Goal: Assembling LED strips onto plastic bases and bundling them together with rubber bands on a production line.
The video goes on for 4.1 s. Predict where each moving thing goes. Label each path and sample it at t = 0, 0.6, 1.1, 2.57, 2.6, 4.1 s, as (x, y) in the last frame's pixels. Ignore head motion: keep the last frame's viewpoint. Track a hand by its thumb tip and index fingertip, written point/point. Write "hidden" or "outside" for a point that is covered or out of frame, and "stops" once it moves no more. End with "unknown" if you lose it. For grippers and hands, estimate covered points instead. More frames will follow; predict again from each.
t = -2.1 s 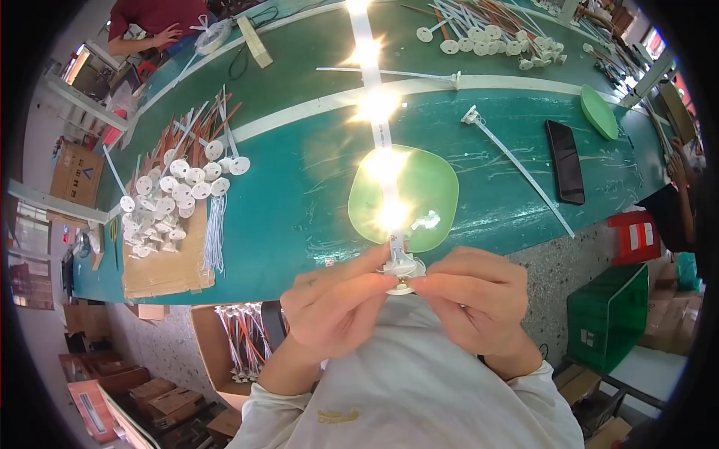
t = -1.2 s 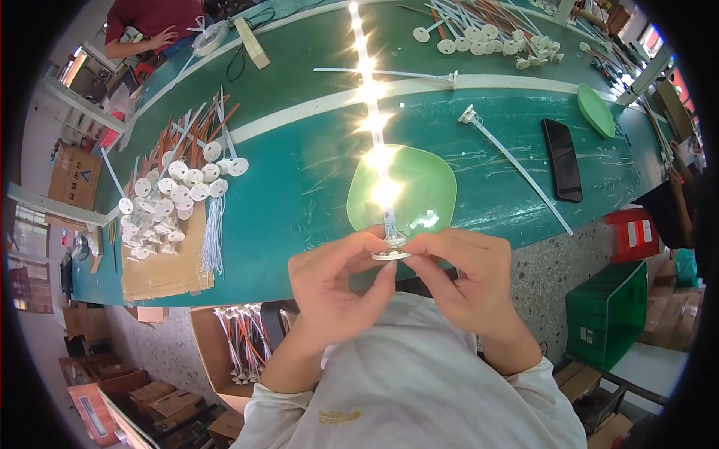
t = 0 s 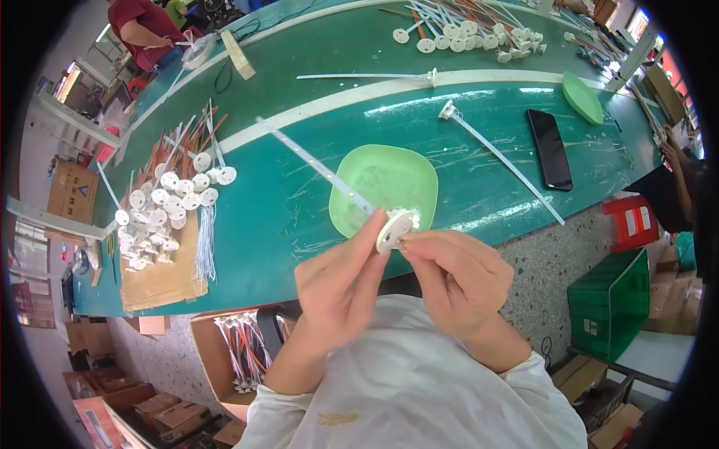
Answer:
LED strip with round white base: (335, 182) (320, 215) (315, 212) (145, 123) (145, 120) hidden
LED strip with round white base: (502, 158) (502, 158) (502, 158) (502, 158) (502, 158) (351, 191)
left hand: (376, 255)/(377, 210) (384, 266)/(388, 231) (369, 267)/(373, 233) (193, 176)/(187, 156) (175, 169)/(172, 150) (389, 304)/(393, 282)
right hand: (417, 244)/(414, 240) (430, 262)/(426, 253) (405, 266)/(405, 259) (449, 219)/(451, 209) (454, 215)/(456, 203) (397, 297)/(398, 280)

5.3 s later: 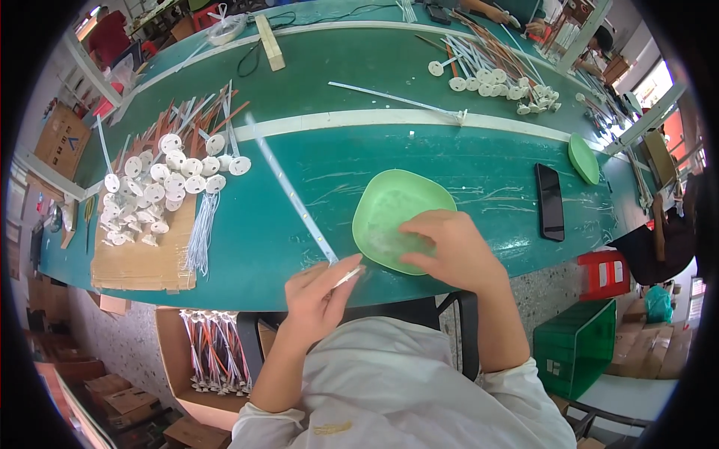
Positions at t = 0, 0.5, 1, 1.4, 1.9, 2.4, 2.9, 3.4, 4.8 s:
LED strip with round white base: (301, 207) (293, 205) (338, 204) (343, 217) (360, 202) (398, 181) (328, 252) (319, 255) (329, 250)
left hand: (351, 278)/(357, 258) (350, 268)/(354, 250) (400, 269)/(400, 244) (405, 279)/(402, 254) (374, 283)/(375, 264) (371, 288)/(374, 263) (405, 299)/(421, 259) (439, 314)/(447, 283) (372, 269)/(361, 243)
right hand: (414, 248)/(405, 231) (399, 239)/(395, 229) (424, 261)/(425, 244) (430, 266)/(432, 250) (417, 292)/(424, 285) (415, 305)/(423, 299) (443, 295)/(444, 294) (459, 299)/(458, 298) (439, 299)/(444, 285)

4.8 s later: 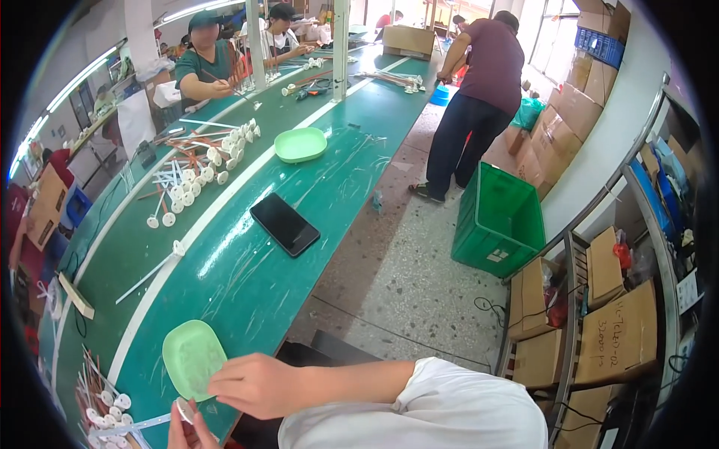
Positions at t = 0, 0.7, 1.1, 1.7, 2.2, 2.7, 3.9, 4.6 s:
LED strip with round white base: (140, 425) (85, 373) (82, 377) hidden hidden hidden hidden hidden
left hand: (194, 411)/(177, 403) (142, 409)/(134, 397) (116, 410)/(112, 403) unknown
right hand: (227, 401)/(217, 392) (249, 301)/(251, 298) (246, 303)/(249, 301) (264, 290)/(266, 288) (270, 272)/(262, 273) (254, 300)/(250, 296) (258, 302)/(258, 301) (257, 313)/(263, 311)

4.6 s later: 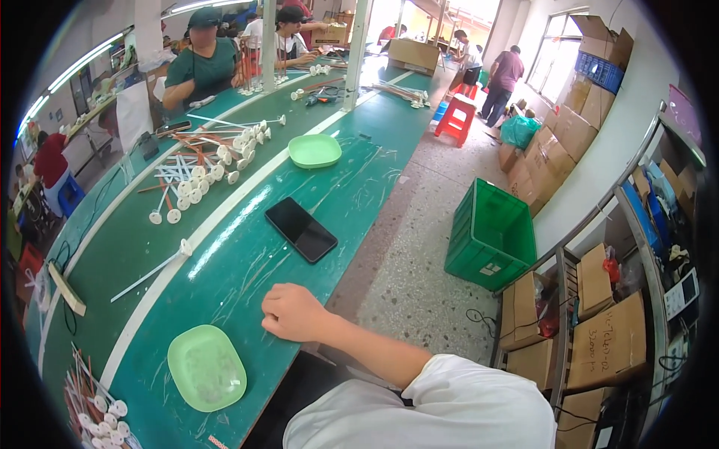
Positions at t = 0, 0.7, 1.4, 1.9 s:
left hand: outside (120, 343)/(141, 345) (125, 344)/(147, 351) (123, 347)/(146, 355)
right hand: (271, 317)/(277, 316) (268, 303)/(273, 305) (272, 311)/(280, 310) (453, 365)/(415, 392)

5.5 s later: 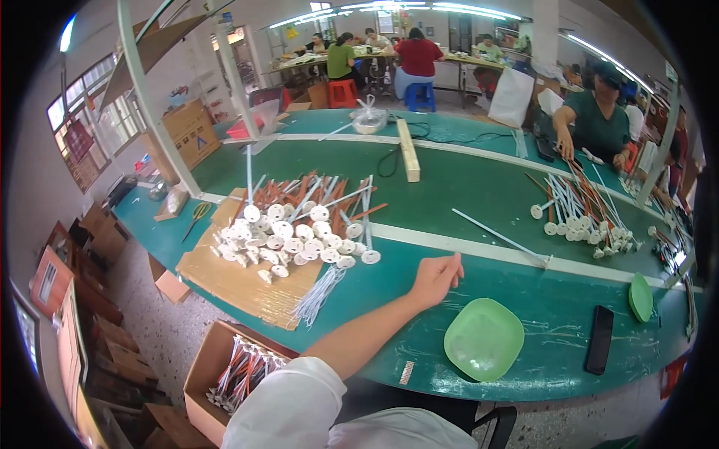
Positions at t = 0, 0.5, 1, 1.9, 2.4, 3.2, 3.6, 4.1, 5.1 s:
LED strip with round white base: (504, 238) (504, 238) (504, 238) (504, 238) (504, 238) (516, 240) (466, 248) (470, 246) (446, 240)
left hand: (458, 255)/(459, 277) (470, 248)/(469, 272) (472, 246)/(470, 269) (445, 246)/(443, 266) (466, 284)/(464, 285) (474, 294)/(480, 251) (479, 302)/(485, 276) (478, 303)/(492, 275) (483, 294)/(489, 283)

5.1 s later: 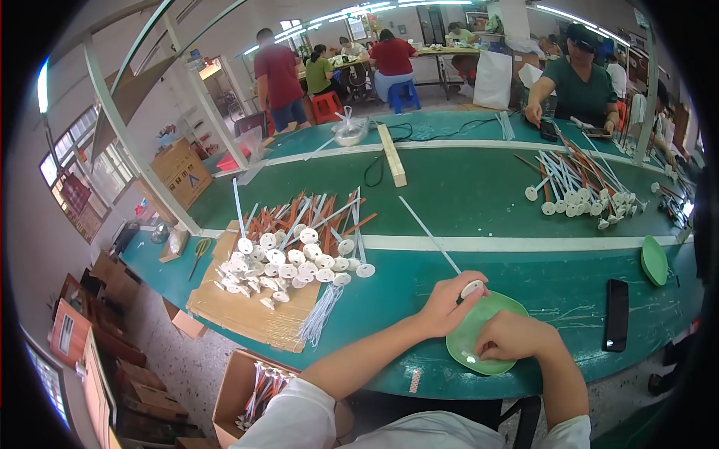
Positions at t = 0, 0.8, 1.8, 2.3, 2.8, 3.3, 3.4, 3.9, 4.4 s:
LED strip with round white base: (436, 242) (429, 239) (447, 224) (439, 233) (444, 234) (420, 276) (410, 279) (412, 267) (414, 267)
left hand: (480, 292)/(485, 280) (480, 294)/(479, 278) (479, 300)/(476, 298) (476, 289)/(466, 285) (479, 293)/(472, 286) (473, 289)/(483, 254) (473, 291)/(481, 256) (467, 290)/(475, 262) (466, 298)/(477, 269)
right hand: (487, 355)/(482, 354) (486, 297)/(494, 284) (489, 295)/(494, 287) (487, 292)/(487, 290) (491, 294)/(492, 291) stops

